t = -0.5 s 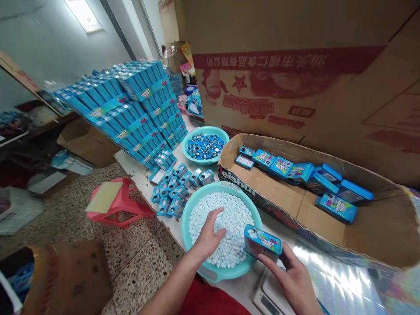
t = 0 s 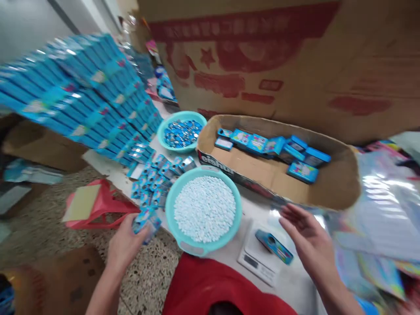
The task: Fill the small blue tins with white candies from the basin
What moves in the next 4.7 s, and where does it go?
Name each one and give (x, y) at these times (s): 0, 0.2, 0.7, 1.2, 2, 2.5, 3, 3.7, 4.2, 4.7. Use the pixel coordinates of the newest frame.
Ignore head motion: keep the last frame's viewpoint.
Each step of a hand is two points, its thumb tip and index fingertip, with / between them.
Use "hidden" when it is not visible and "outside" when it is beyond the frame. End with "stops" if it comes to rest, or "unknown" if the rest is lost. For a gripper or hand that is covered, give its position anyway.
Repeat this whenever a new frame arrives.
small blue tin: (146, 223) (160, 210) stops
small blue tin: (274, 247) (274, 247) (274, 247) (271, 235) (222, 209) (215, 213) (221, 211) (168, 175) (173, 178) (173, 178)
small blue tin: (291, 155) (291, 155) (291, 155) (291, 155) (291, 155) (291, 155) (291, 155) (291, 155) (286, 156) (282, 156)
left hand: (150, 222)/(143, 217) (164, 212)/(158, 207) (166, 213)/(160, 209) (219, 215)/(218, 214) (190, 189)/(193, 199) (186, 182)/(193, 195) (199, 199)/(200, 190) (168, 177)/(165, 171) (184, 189)/(187, 187) (216, 197)/(212, 195)
right hand: (282, 221)/(286, 207) (307, 222)/(311, 214) (312, 247)/(311, 240) (271, 241)/(274, 233) (228, 215)/(230, 207) (215, 217)/(214, 206) (224, 217)/(224, 206) (277, 210)/(278, 205) unknown

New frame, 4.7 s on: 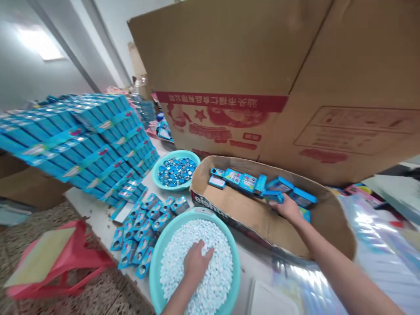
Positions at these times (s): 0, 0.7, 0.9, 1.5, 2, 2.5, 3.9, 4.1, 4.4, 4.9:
small blue tin: (274, 197) (243, 262) (246, 274) (223, 267) (214, 271) (213, 269) (207, 260) (208, 259) (204, 252) (224, 254)
left hand: (210, 247)/(206, 243) (192, 241)/(194, 244) (192, 242)/(193, 243) (198, 245)/(198, 248) (190, 237)/(193, 242) (192, 233)/(192, 240) (192, 231)/(197, 235) (189, 234)/(196, 242) (181, 230)/(185, 224) (211, 245)/(208, 245)
right hand: (268, 201)/(276, 199) (244, 262)/(244, 239) (248, 270)/(246, 245) (223, 274)/(225, 258) (209, 282)/(214, 266) (208, 279)/(211, 262) (206, 267)/(208, 253) (205, 267)/(207, 253) (202, 260)/(206, 246) (221, 266)/(226, 249)

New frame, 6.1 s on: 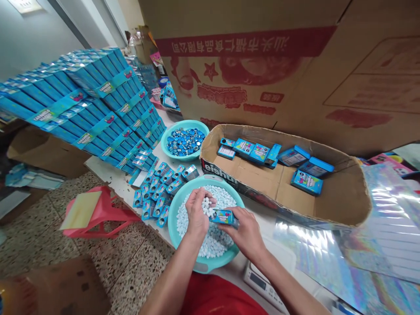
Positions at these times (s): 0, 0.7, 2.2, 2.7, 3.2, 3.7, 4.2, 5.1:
small blue tin: (222, 217) (221, 216) (226, 221) (294, 262) (285, 260) stops
small blue tin: (307, 182) (307, 182) (307, 182) (307, 182) (303, 177) (289, 179) (248, 215) (220, 219)
left hand: (205, 186)/(206, 193) (201, 186)/(203, 196) (201, 188)/(205, 204) (215, 211)/(206, 205) (217, 204)/(214, 208) (202, 201)/(204, 202) (202, 199)/(203, 202) (204, 190)/(204, 195)
right hand: (220, 221)/(223, 211) (220, 220)/(221, 210) (224, 226)/(226, 215) (288, 265)/(291, 256) (295, 184)/(302, 172) (291, 180)/(284, 177) (244, 216)/(246, 207) (214, 225)/(216, 212)

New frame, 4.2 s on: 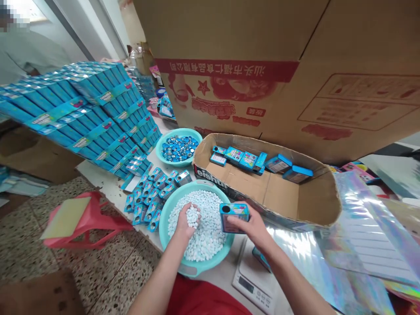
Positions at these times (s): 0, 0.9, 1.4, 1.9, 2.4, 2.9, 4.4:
small blue tin: (234, 217) (209, 223) (207, 222) (205, 221) (205, 220) (206, 217) (210, 221)
left hand: (193, 203)/(194, 206) (194, 193)/(194, 198) (190, 191)/(193, 200) (187, 191)/(192, 201) (191, 194)/(195, 202) (189, 195)/(199, 199) (189, 190)/(192, 200)
right hand: (230, 217)/(232, 209) (203, 228)/(205, 216) (200, 226)/(201, 216) (199, 227)/(200, 216) (200, 226)/(200, 216) (200, 224)/(203, 213) (204, 227)/(207, 216)

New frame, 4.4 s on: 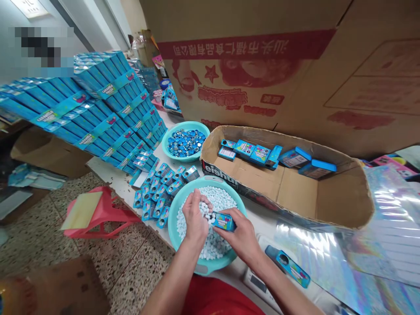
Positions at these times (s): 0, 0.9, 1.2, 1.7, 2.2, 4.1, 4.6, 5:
small blue tin: (222, 221) (218, 217) (215, 219) (215, 217) (253, 220) hidden hidden hidden
right hand: (215, 227)/(218, 215) (213, 222)/(217, 212) (209, 225)/(212, 214) (214, 225)/(215, 212) (245, 227)/(249, 213) unknown

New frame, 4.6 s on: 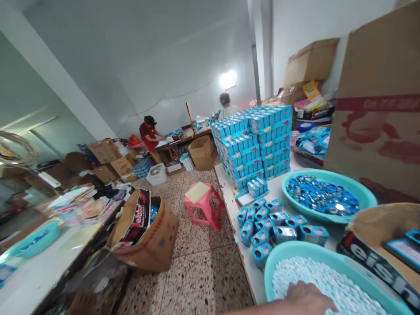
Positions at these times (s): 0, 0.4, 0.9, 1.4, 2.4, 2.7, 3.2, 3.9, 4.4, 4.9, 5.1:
left hand: outside/(341, 309) (324, 268)/(319, 269) (343, 286)/(350, 296) outside (347, 275)/(346, 287) (350, 299)/(350, 298) (347, 298)/(344, 298) outside outside outside outside

